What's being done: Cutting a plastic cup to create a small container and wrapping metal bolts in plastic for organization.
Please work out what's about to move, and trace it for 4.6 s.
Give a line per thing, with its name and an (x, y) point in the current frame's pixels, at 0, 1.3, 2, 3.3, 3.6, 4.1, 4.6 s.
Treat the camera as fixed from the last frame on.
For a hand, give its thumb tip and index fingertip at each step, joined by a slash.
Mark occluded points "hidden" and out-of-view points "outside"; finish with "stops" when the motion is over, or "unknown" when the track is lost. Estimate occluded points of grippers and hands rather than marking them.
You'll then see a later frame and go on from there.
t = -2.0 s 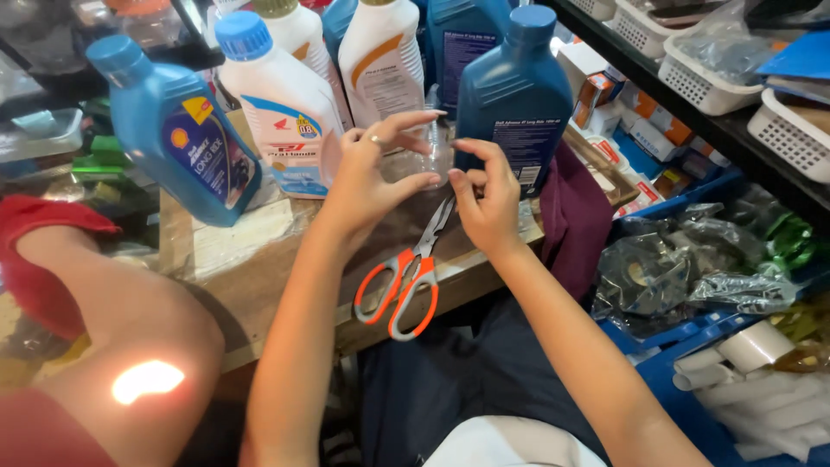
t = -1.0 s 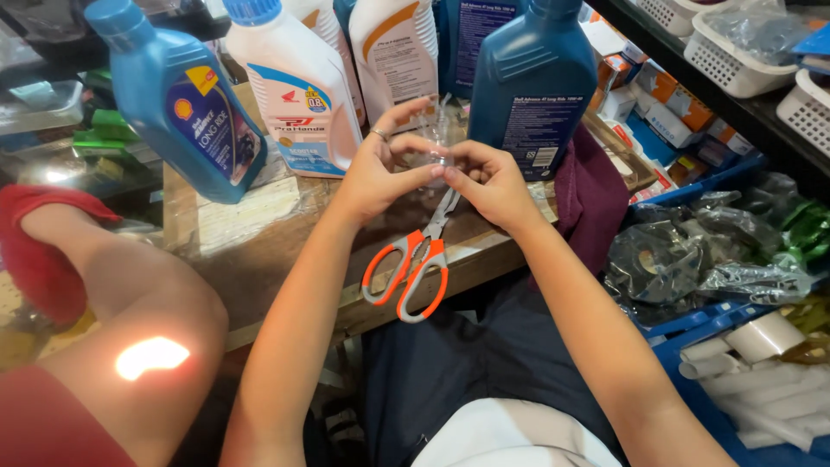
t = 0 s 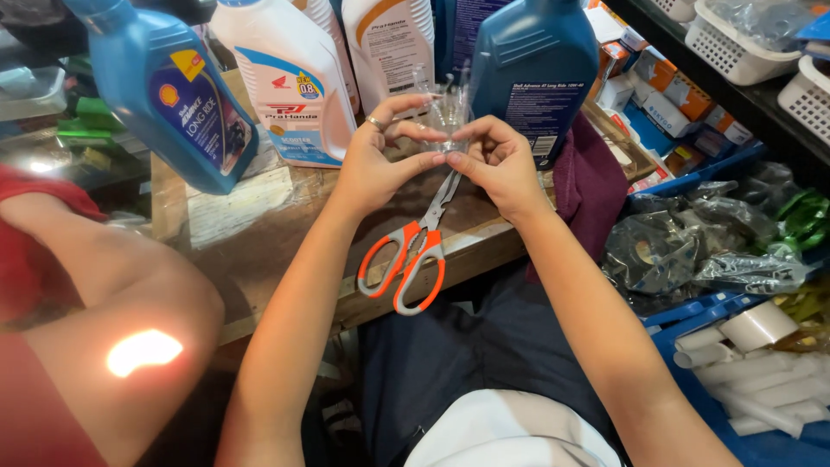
clear plastic cup cut into strips: (447, 123) (447, 133) (451, 141) (461, 127) (460, 122) (451, 120) (456, 109)
left hand: (454, 162)/(433, 98) (444, 159)/(416, 99) (445, 164)/(414, 85) (447, 152)/(457, 130) (449, 154)/(454, 142) (441, 150)/(441, 150) (433, 144)/(436, 148)
right hand: (446, 157)/(455, 134) (455, 156)/(459, 143) (454, 159)/(457, 145) (466, 146)/(468, 134) (469, 143)/(477, 134) (462, 157)/(466, 146) (482, 154)/(485, 150)

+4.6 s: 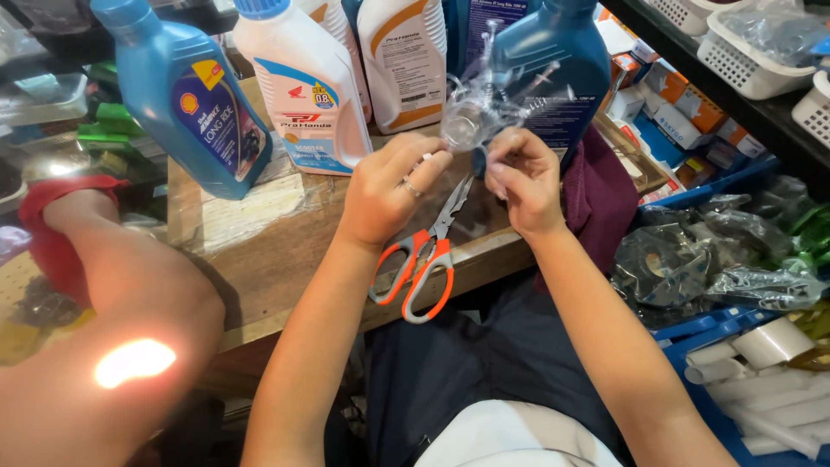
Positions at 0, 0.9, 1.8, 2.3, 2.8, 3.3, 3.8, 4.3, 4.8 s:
clear plastic cup cut into strips: (469, 119) (458, 138) (460, 169) (473, 188) (475, 195) (466, 190) (470, 205) (468, 198) (459, 196)
left hand: (447, 154)/(449, 157) (441, 155)/(445, 153) (383, 122)/(397, 116) (430, 180)/(435, 150) (462, 202)/(456, 177) (479, 210)/(457, 168) (465, 199)/(461, 177) (452, 187)/(462, 168) (447, 183)/(453, 163)
right hand: (493, 163)/(496, 159) (446, 144)/(433, 118) (454, 166)/(452, 148) (458, 162)/(455, 147) (463, 166)/(462, 149) (465, 165)/(467, 146) (475, 162)/(474, 163) (485, 166)/(482, 165) (470, 165)/(465, 153)

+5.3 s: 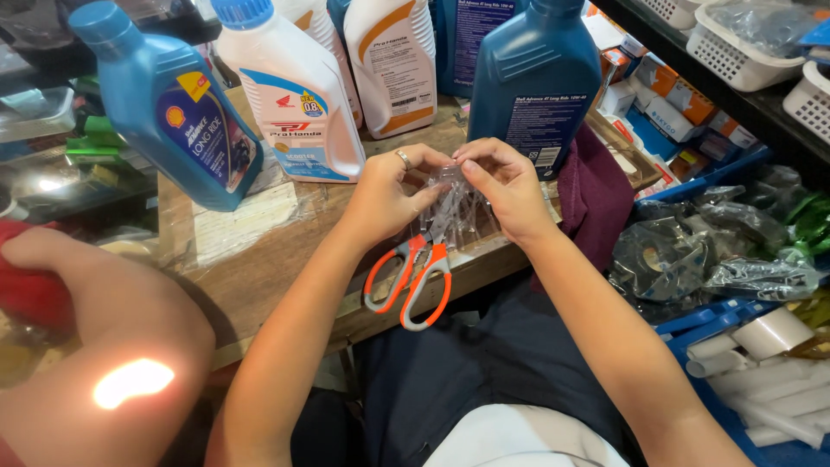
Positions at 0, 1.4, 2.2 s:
clear plastic cup cut into strips: (450, 198) (433, 192) (446, 185)
left hand: (441, 189)/(449, 169) (445, 175)/(443, 147) (441, 170)/(443, 139)
right hand: (461, 167)/(459, 164) (454, 177)/(445, 157) (468, 155)/(456, 142)

